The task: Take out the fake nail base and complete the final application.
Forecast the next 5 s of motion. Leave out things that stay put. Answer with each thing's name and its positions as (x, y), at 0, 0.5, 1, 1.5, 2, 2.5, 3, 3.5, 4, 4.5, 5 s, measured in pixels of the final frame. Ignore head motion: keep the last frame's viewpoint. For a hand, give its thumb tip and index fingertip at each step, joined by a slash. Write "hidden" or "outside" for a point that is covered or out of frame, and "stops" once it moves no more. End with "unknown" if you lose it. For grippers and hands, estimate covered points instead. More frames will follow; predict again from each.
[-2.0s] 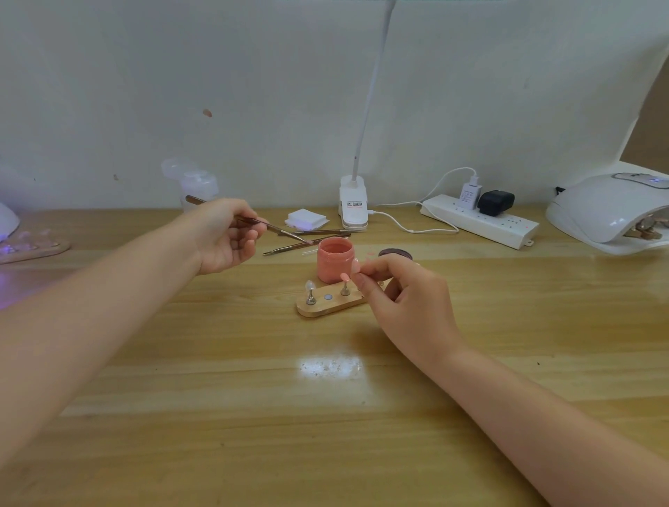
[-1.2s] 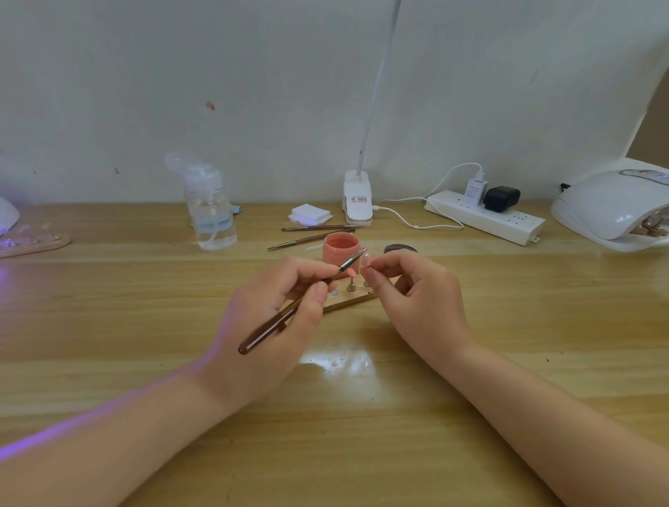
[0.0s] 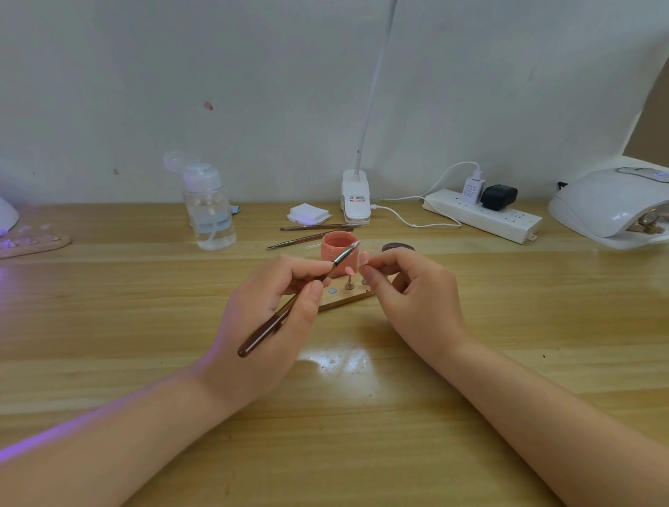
brown nail brush: (299, 298) (299, 298) (298, 308) (283, 280) (301, 174) (318, 198) (271, 214) (244, 204) (302, 283) (311, 292) (311, 294)
pink fake nail on metal stem: (364, 259) (364, 259) (367, 259) (366, 259) (366, 259) (365, 260) (363, 261) (369, 255) (372, 248) stops
left hand: (318, 282)/(335, 264) (319, 281)/(338, 267) (318, 290)/(339, 280) (308, 262)/(322, 258) (305, 183)/(308, 196) (328, 213)/(325, 218) (285, 216)/(285, 216) (265, 198)/(263, 197) (330, 270)/(343, 262) (345, 277)/(350, 264) (339, 277)/(348, 267)
right hand: (362, 269)/(361, 269) (363, 269)/(361, 268) (363, 269)/(360, 267) (364, 269)/(361, 268) (363, 272)/(360, 268) (361, 271)/(362, 269) (362, 273)/(362, 270) (368, 265)/(364, 262) (375, 256)/(370, 254) stops

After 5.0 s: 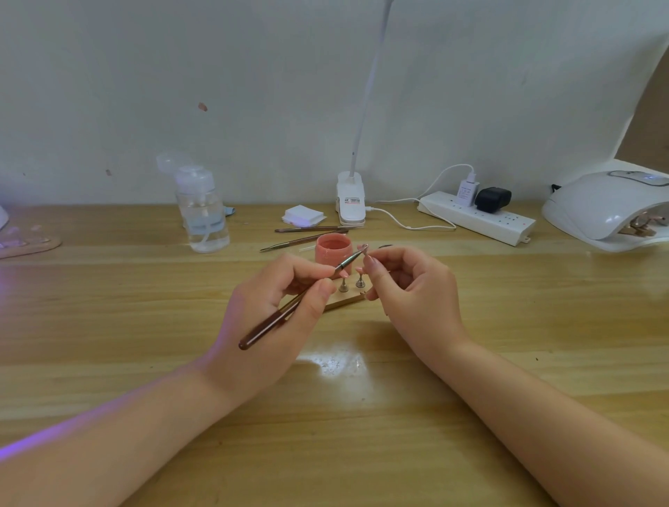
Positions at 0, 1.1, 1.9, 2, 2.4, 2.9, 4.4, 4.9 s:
brown nail brush: (303, 298) (294, 293) (291, 287) (291, 293) (290, 292) (291, 300) (292, 291) (285, 287)
left hand: (332, 281)/(341, 271) (323, 273)/(330, 270) (316, 263)/(322, 269) (320, 268)/(324, 275) (317, 266)/(323, 274) (315, 279)/(325, 274) (316, 271)/(331, 266) (306, 259)/(317, 266)

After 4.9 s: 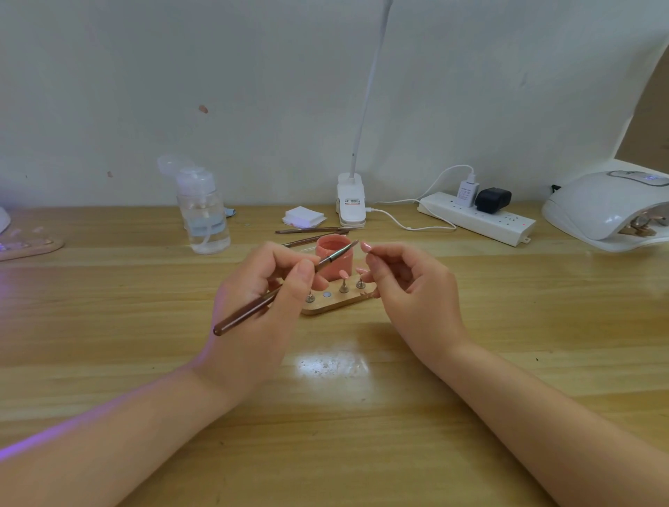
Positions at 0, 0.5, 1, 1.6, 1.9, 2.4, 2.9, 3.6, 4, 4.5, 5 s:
brown nail brush: (285, 287) (285, 289) (302, 290) (291, 301) (293, 301) (295, 296) (292, 305) (292, 290) (272, 274) (271, 271) (278, 275)
pink fake nail on metal stem: (367, 249) (367, 250) (367, 249) (367, 251) (366, 253) (368, 251) (369, 250) (372, 248) (376, 249) (339, 278) (335, 285)
left hand: (307, 260)/(318, 267) (309, 264)/(320, 268) (333, 274)/(340, 260) (317, 279)/(330, 278) (319, 280)/(334, 277) (324, 275)/(337, 270) (320, 281)/(333, 283) (324, 269)/(327, 263) (292, 253)/(303, 255) (291, 253)/(298, 253) (297, 256)/(305, 258)
right hand: (372, 261)/(364, 246) (368, 261)/(364, 249) (365, 263)/(363, 253) (366, 262)/(362, 254) (365, 264)/(360, 259) (367, 263)/(363, 254) (369, 262)/(365, 253) (366, 261)/(366, 251) (367, 259)/(369, 251) (338, 281)/(341, 293) (339, 289)/(335, 295)

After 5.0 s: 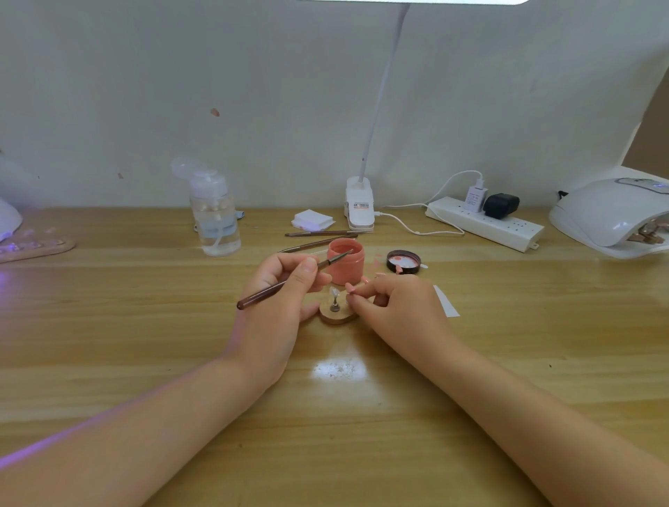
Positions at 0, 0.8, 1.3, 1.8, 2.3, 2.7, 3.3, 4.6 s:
brown nail brush: (294, 279) (298, 282) (296, 280) (281, 257) (327, 198) (335, 217) (283, 220) (299, 314)
clear fake nail on metal stem: (334, 295) (335, 294) (340, 298) (351, 297) (366, 296) (358, 300) (362, 288) (369, 274)
left hand: (312, 260)/(320, 263) (320, 262)/(327, 268) (313, 261)/(324, 268) (295, 242)/(303, 248) (330, 206)/(330, 218) (336, 227)/(335, 230) (290, 223)/(295, 225) (322, 292)/(339, 292)
right hand: (351, 293)/(347, 299) (333, 298)/(331, 307) (338, 294)/(341, 312) (344, 301)/(349, 306) (358, 302)/(359, 307) (348, 303)/(355, 310) (355, 298)/(356, 300) (367, 283)/(363, 277)

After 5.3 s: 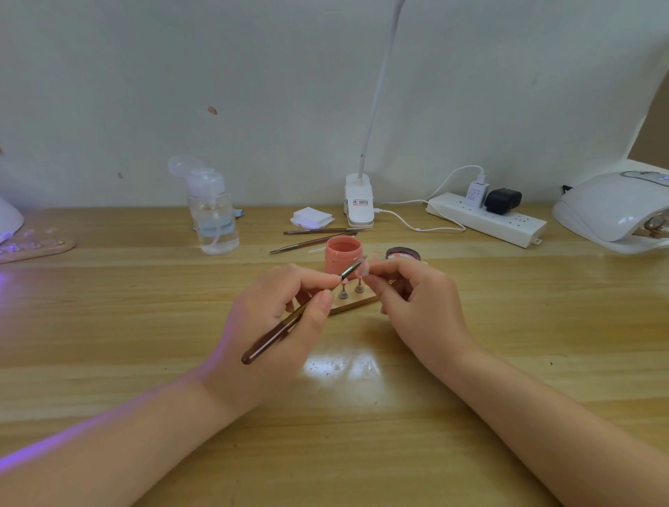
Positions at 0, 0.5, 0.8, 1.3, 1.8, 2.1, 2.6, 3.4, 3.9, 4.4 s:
brown nail brush: (304, 309) (305, 316) (303, 307) (303, 306) (290, 308) (285, 303) (318, 183) (286, 207) (262, 214) (287, 289)
left hand: (328, 290)/(345, 281) (328, 297)/(342, 293) (329, 288)/(344, 277) (326, 291)/(341, 283) (316, 285)/(332, 288) (314, 280)/(329, 287) (323, 184)/(318, 203) (295, 207)/(298, 212) (271, 208)/(275, 214) (317, 273)/(324, 267)

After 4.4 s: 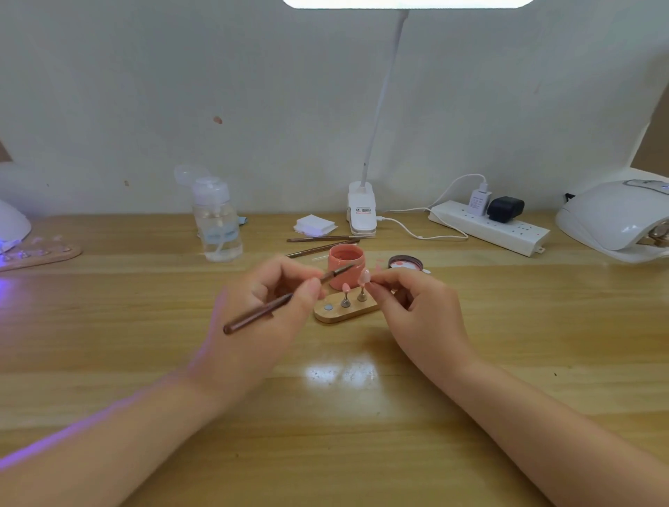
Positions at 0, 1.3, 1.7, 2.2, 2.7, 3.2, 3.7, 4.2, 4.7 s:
brown nail brush: (291, 298) (301, 327) (302, 328) (293, 326) (300, 315) (300, 328) (306, 205) (339, 217) (286, 216)
left hand: (320, 282)/(327, 276) (326, 312)/(336, 311) (328, 310)/(336, 311) (318, 304)/(329, 307) (326, 297)/(336, 293) (326, 310)/(336, 310) (319, 206)/(323, 222) (341, 224)/(340, 229) (293, 220)/(298, 224)

